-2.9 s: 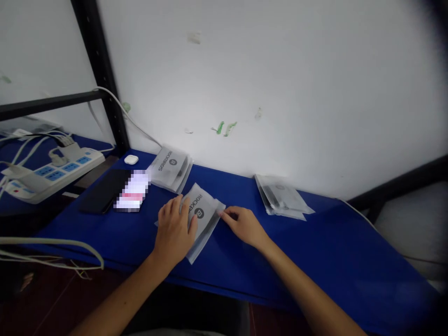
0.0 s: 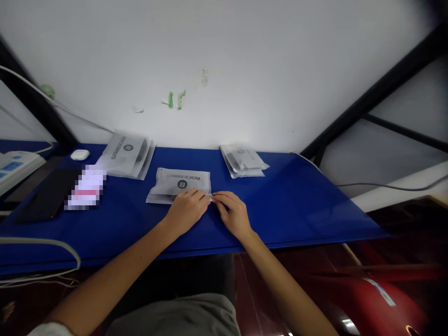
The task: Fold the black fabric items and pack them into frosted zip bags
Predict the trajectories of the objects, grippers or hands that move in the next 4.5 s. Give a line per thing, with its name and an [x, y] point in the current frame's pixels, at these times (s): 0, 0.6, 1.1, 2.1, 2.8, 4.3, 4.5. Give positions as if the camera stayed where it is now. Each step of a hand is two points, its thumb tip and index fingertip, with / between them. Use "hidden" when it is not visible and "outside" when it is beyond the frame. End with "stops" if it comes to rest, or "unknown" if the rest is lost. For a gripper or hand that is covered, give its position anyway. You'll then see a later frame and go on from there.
frosted zip bag with logo: [180, 186] [183, 183] [181, 183] [187, 187] [186, 187] [191, 196] [188, 197]
left hand: [209, 201]/[206, 201] [200, 202]/[199, 204] [188, 199]/[188, 200] [160, 206]/[160, 205] [172, 174]/[168, 171] [161, 183]/[162, 186] [159, 184]/[160, 188]
right hand: [216, 200]/[210, 200] [217, 201]/[209, 201] [211, 201]/[206, 199] [215, 200]/[214, 199] [199, 179]/[201, 173] [211, 178]/[211, 172] [211, 192]/[212, 194]

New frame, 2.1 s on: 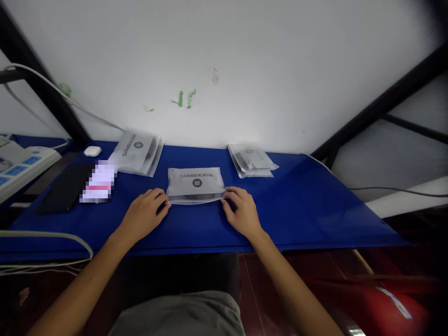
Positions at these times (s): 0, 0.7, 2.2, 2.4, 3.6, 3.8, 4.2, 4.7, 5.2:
frosted zip bag with logo: [196, 185] [194, 185] [199, 194] [197, 195] [193, 185] [192, 187] [166, 207] [148, 202] [132, 211]
left hand: [169, 203]/[169, 202] [181, 173]/[176, 169] [169, 180]/[170, 184] [168, 182]/[168, 185] [170, 187]/[173, 190] [167, 189]/[169, 193] [132, 211]/[136, 213] [181, 205]/[178, 190] [163, 209]/[168, 199]
right hand: [223, 199]/[222, 198] [207, 177]/[209, 172] [219, 177]/[219, 171] [219, 191]/[220, 193] [210, 184]/[209, 188] [212, 188]/[211, 192] [225, 193]/[221, 194] stops

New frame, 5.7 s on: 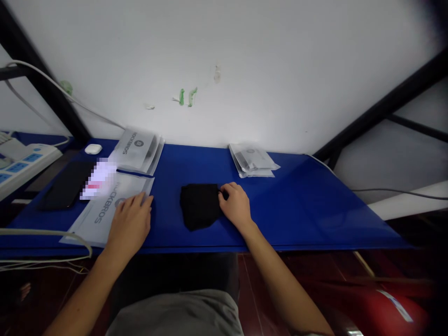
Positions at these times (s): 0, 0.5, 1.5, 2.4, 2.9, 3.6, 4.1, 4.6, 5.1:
black fabric item: [201, 205] [202, 203] [196, 200] [197, 198] [196, 198] [211, 194] [217, 182] [196, 186] [189, 183]
left hand: [148, 207]/[152, 197] [196, 220]/[195, 207] [184, 211]/[184, 200] [186, 209]/[179, 197] [189, 205]/[186, 198] [188, 199]/[186, 192] [188, 203]/[193, 197] [162, 160]/[158, 151] [183, 208]/[190, 202]
right hand: [221, 192]/[218, 193] [223, 190]/[218, 188] [212, 205]/[205, 203] [213, 202]/[210, 201] [211, 203]/[208, 205] [225, 165]/[219, 171] [235, 138]/[231, 150] [245, 156]/[244, 159] [198, 218]/[201, 205]

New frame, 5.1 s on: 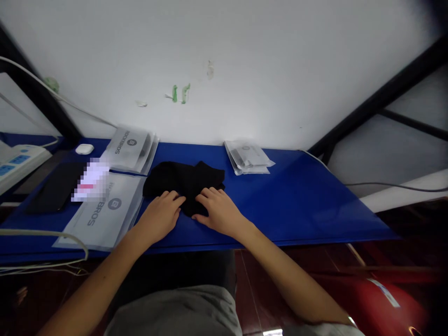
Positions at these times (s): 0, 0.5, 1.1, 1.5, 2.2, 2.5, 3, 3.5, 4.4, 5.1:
black fabric item: [184, 182] [200, 183] [199, 183] [199, 185] [194, 197] [192, 197] [193, 184] [193, 193] hidden [189, 193]
left hand: [178, 207]/[186, 201] [162, 186]/[163, 175] [164, 182]/[164, 180] [164, 177]/[162, 170] [145, 171]/[149, 178] [172, 200]/[173, 187] [162, 181]/[167, 180] [184, 194]/[178, 179] unknown
right hand: [194, 216]/[197, 204] [246, 173]/[241, 176] [226, 182]/[229, 177] [228, 181]/[232, 176] [248, 184]/[248, 187] [221, 207]/[219, 196] [236, 184]/[230, 184] [213, 192]/[213, 179] unknown

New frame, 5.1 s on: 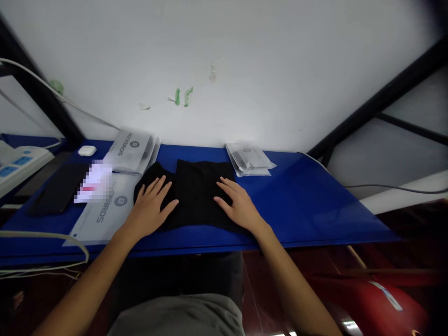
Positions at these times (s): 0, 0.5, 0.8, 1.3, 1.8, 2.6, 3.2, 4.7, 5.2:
black fabric item: [191, 195] [190, 193] [189, 192] [188, 188] [186, 186] [187, 185] [200, 190] stops
left hand: [176, 201]/[171, 183] [172, 220]/[183, 209] [161, 220]/[172, 212] [159, 211]/[167, 209] [185, 198]/[187, 186] [173, 201]/[181, 194] [171, 179]/[175, 178] [178, 192]/[183, 188] [173, 187]/[179, 185]
right hand: [216, 198]/[215, 183] [223, 222]/[212, 209] [239, 219]/[224, 212] [239, 213]/[230, 211] [215, 203]/[211, 190] [231, 201]/[219, 192] [238, 185]/[231, 180] [238, 187]/[241, 184] [243, 188]/[250, 192]

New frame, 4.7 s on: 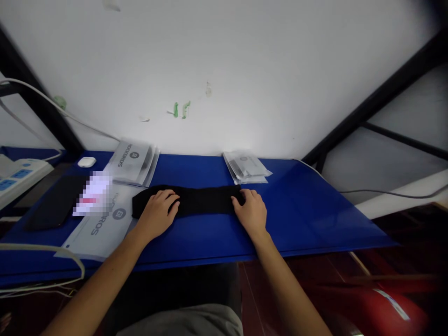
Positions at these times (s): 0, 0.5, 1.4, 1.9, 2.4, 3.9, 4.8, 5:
black fabric item: [193, 201] [196, 201] [196, 202] [194, 201] [188, 201] [178, 204] [200, 212] [201, 212]
left hand: [177, 202]/[181, 198] [172, 197]/[177, 194] [171, 197]/[175, 194] [170, 197]/[174, 193] [170, 197]/[174, 194] [140, 201]/[144, 197] stops
right hand: [236, 196]/[238, 192] [240, 196]/[248, 200] [244, 196]/[248, 193] [229, 192]/[232, 182] [209, 192]/[210, 190] [207, 201]/[213, 202] [219, 205]/[235, 191] [221, 203]/[241, 198]

